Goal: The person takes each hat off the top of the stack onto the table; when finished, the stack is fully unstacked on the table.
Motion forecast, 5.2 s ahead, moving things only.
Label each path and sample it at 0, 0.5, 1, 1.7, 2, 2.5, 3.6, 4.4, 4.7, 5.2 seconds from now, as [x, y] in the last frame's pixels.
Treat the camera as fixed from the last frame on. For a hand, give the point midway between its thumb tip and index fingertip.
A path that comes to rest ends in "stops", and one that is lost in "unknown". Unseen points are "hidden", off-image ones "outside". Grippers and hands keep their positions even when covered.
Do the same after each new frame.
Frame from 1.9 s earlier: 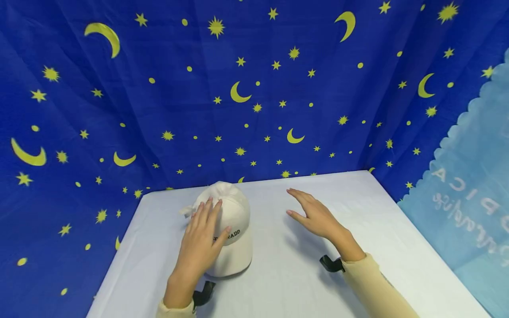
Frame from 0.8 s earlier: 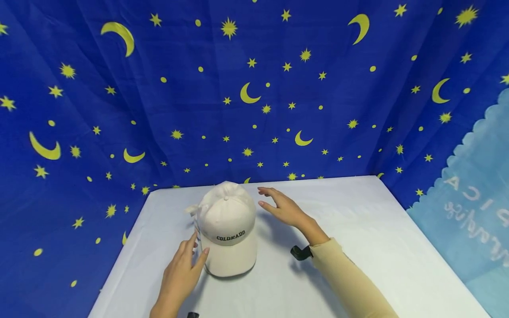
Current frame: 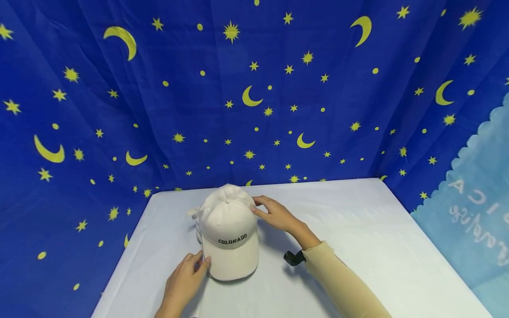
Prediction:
white Colorado baseball cap: [231, 234] [231, 234] [231, 234] [231, 233] [230, 233] [230, 231] [230, 229] [231, 231] [231, 228] [233, 222]
left hand: [203, 255] [206, 260] [206, 260] [205, 265] [205, 264] [204, 262] [203, 261] [204, 261] [204, 258] [206, 252]

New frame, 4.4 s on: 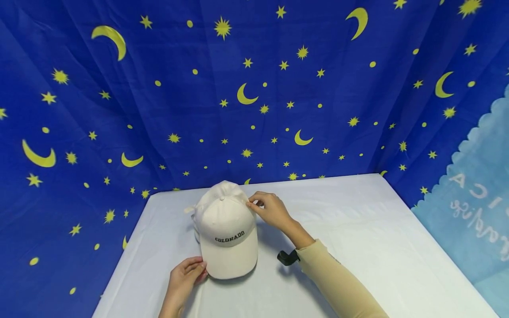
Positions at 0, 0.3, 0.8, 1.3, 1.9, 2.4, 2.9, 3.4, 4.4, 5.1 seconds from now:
white Colorado baseball cap: [227, 231] [228, 228] [228, 223] [234, 217] [250, 212] [261, 209] [271, 208] [285, 207] [308, 210] [320, 210]
left hand: [202, 262] [202, 259] [203, 253] [208, 248] [224, 243] [236, 241] [245, 239] [259, 237] [284, 239] [298, 238]
right hand: [244, 205] [244, 202] [248, 196] [255, 190] [273, 182] [284, 179] [298, 178] [312, 178] [335, 180] [347, 181]

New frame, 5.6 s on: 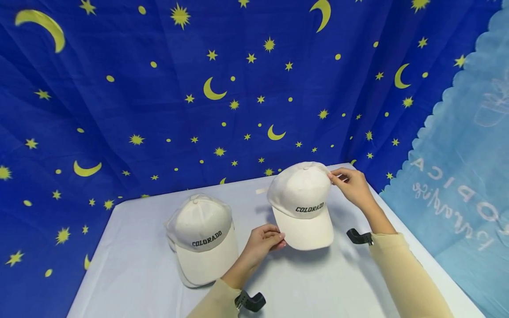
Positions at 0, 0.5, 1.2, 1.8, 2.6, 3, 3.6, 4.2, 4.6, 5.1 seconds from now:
white Colorado baseball cap: [302, 205] [308, 205] [318, 203] [326, 201] [335, 200] [340, 200] [348, 202] stops
left hand: [282, 235] [287, 232] [298, 231] [306, 228] [315, 225] [322, 225] [329, 227] [331, 227] stops
right hand: [327, 175] [334, 177] [346, 174] [355, 174] [364, 175] [370, 175] [375, 177] [376, 180] stops

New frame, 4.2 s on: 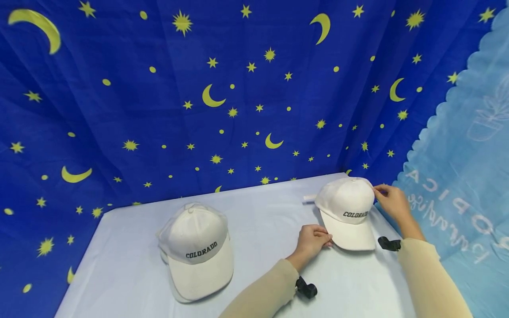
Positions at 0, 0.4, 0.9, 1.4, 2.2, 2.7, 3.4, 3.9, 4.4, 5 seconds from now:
left hand: [329, 236] [330, 237] [331, 238] [332, 238] [336, 237] [334, 236] [332, 235] [326, 235] [322, 232] [314, 232]
right hand: [372, 189] [371, 191] [371, 192] [371, 191] [371, 192] [369, 192] [370, 191] [369, 187] [367, 184] [357, 181]

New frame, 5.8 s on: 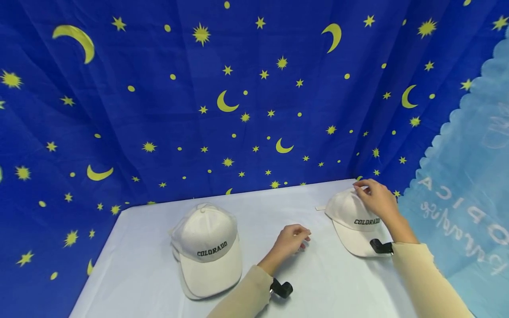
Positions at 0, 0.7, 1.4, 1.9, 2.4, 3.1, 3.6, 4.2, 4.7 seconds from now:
left hand: [309, 234] [303, 227] [298, 222] [296, 224] [286, 222] [273, 223] [260, 223] [241, 230] [226, 236]
right hand: [354, 187] [345, 185] [332, 182] [319, 186] [306, 190] [293, 192] [286, 192] [274, 191] [265, 194]

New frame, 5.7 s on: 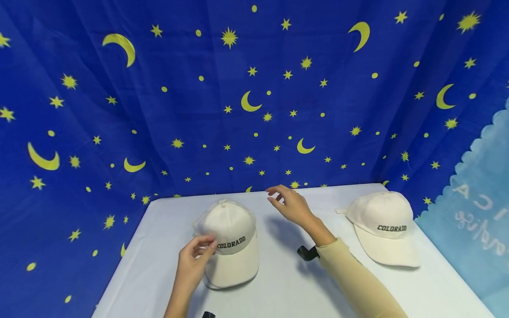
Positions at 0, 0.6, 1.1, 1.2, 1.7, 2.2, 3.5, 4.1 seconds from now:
left hand: [213, 242] [205, 250] [204, 257] [204, 257] [200, 261] [203, 263] [203, 263] [201, 259]
right hand: [265, 196] [255, 198] [250, 202] [249, 204] [245, 212] [247, 213] [249, 212] [249, 207]

